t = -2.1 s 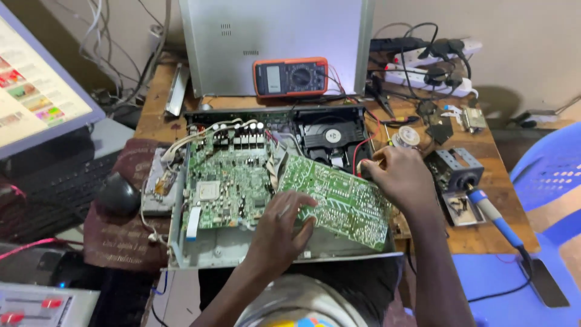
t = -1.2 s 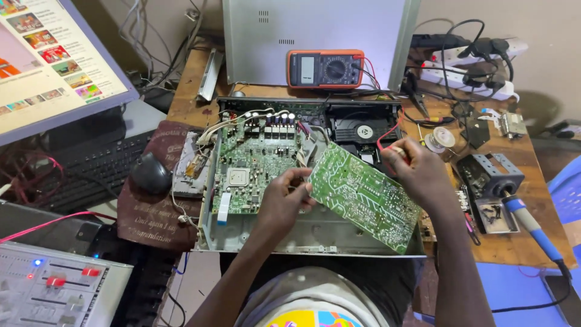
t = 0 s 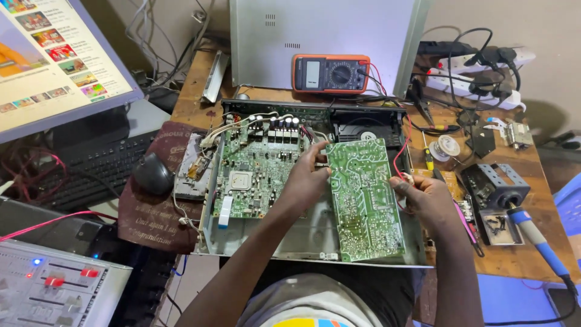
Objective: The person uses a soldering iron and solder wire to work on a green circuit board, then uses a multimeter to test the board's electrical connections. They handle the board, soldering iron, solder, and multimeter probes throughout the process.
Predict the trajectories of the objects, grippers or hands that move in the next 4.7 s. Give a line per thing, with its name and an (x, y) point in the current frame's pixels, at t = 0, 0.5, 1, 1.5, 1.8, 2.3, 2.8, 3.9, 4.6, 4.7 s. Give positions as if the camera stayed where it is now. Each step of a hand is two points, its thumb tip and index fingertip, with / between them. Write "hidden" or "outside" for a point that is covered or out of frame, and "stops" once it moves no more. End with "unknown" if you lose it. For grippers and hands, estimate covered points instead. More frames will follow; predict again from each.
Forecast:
orange digital multimeter: (330, 74) (330, 74) (330, 74) (330, 74) (330, 74) (330, 74) (330, 74) (326, 77) (301, 175) (299, 176)
red multimeter probe: (406, 180) (403, 183) (383, 211) (437, 183) (380, 90) (344, 104) (385, 88) hidden hidden hidden
black multimeter probe: hidden hidden hidden hidden hidden (317, 96) (338, 97) (273, 107) (268, 160) (268, 162)
left hand: (330, 175)/(329, 144) (322, 162)/(321, 139) (356, 182)/(356, 172) (325, 133)/(351, 132) (336, 139)/(340, 139) (325, 94)/(328, 92) (356, 108)/(355, 112) (277, 106)/(278, 103) (271, 166)/(283, 164) (271, 162)/(283, 164)
right hand: (389, 178)/(394, 195) (420, 142)/(395, 142) (388, 178)/(373, 186) (445, 158)/(435, 148) (366, 97)/(371, 95) (340, 109)/(336, 122) (388, 51)/(374, 53) (351, 93)/(368, 95) (301, 203)/(330, 217) (301, 206)/(330, 216)

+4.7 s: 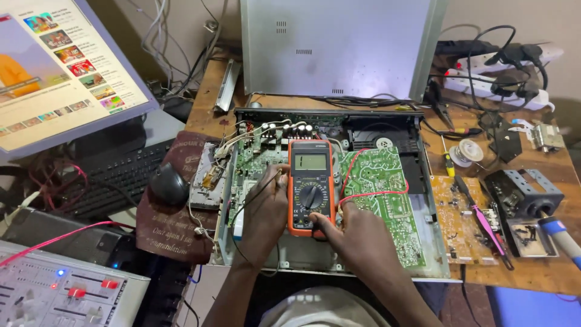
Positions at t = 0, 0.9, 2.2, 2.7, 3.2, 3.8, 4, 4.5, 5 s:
red multimeter probe: hidden (397, 187) (379, 195) (377, 195) (378, 195) (377, 196) (377, 195) (376, 195) (382, 200)
black multimeter probe: (279, 174) (341, 189) (345, 192) (344, 193) (344, 192) (345, 193) (345, 192) (345, 192) (346, 199)
left hand: (281, 174)/(293, 175) (351, 183)/(358, 182) (348, 207)/(354, 189) (346, 209)/(353, 188) (347, 208)/(352, 187) (348, 209)/(354, 188) (347, 211)/(354, 188) (347, 210)/(354, 189) (349, 215)/(357, 198)
right hand: (312, 218)/(343, 228) (383, 188)/(395, 184) (375, 197)/(365, 183) (373, 198)/(365, 183) (373, 197)/(363, 183) (372, 197)/(363, 184) (373, 196)/(363, 184) (372, 197)/(363, 183) (376, 206)/(376, 194)

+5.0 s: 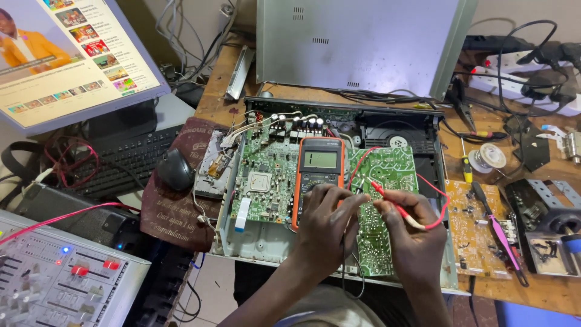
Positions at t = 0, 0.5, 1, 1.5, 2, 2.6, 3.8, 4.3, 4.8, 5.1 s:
red multimeter probe: (392, 202) (401, 200) (391, 208) (347, 162) (348, 185) (354, 199) (349, 194) stops
black multimeter probe: (354, 197) (352, 212) (374, 194) (389, 200) (384, 203) stops
left hand: (356, 215)/(366, 197) (362, 208)/(368, 191) (355, 204)/(369, 189) (343, 173)/(345, 144) (355, 187)/(358, 180) (350, 207)/(362, 189) (357, 198)/(351, 190) stops
right hand: (385, 208)/(387, 195) (393, 201)/(394, 189) (372, 208)/(369, 190) (396, 217)/(394, 196) (386, 210)/(381, 189) stops

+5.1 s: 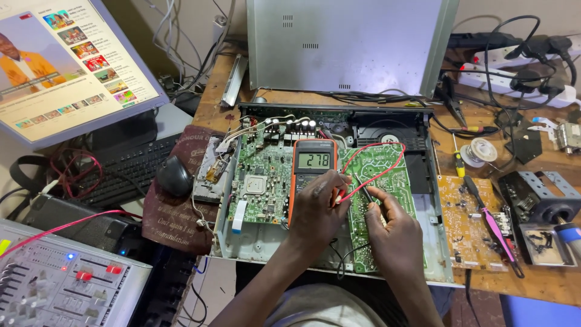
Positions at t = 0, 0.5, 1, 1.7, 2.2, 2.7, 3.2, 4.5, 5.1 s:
green circuit board with brown component side: (381, 207) (381, 207) (381, 207) (381, 207) (381, 207) (381, 207) (381, 207) (382, 193) (362, 192)
orange digital multimeter: (312, 178) (312, 178) (312, 178) (312, 184) (308, 167) (347, 50) (347, 74) (328, 84) (328, 84)
red multimeter probe: (339, 196) (338, 197) (396, 215) (380, 139) (392, 85) (386, 31) (378, 85) (352, 103) (352, 103)
black multimeter probe: (372, 200) (371, 200) (389, 227) (385, 138) (407, 57) outside (390, 70) (375, 83) (375, 83)
left hand: (346, 197)/(344, 192) (348, 199)/(345, 190) (375, 201)/(388, 198) (344, 213)/(308, 165) (338, 204)/(297, 151) (353, 104)/(351, 40) (342, 104)/(359, 55) (346, 206)/(341, 180) (345, 187)/(347, 169)
right hand: (373, 207)/(368, 188) (372, 207)/(367, 188) (415, 226)/(388, 201) (387, 154)/(380, 146) (398, 97)/(391, 83) (397, 37)/(390, 36) (390, 100)/(392, 93) (363, 228)/(397, 178) (333, 245)/(365, 192)

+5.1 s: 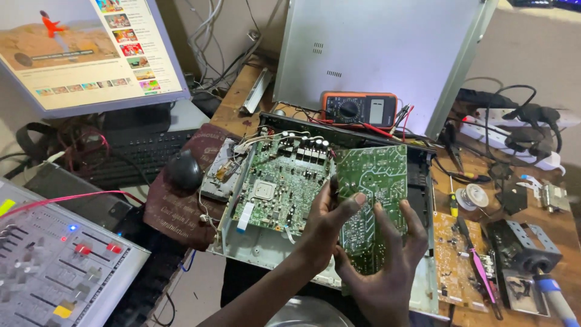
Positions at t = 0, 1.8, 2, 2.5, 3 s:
green circuit board with brown component side: (372, 209) (370, 219) (364, 219) (361, 216) (366, 213)
left hand: (363, 200)/(360, 186) (347, 204)/(328, 184) (345, 205)/(345, 188) (345, 209)/(341, 187) (353, 219)/(344, 185)
right hand: (337, 253)/(376, 209) (413, 233)/(381, 217) (406, 235)/(387, 219) (384, 238)/(397, 219) (387, 238)/(383, 210)

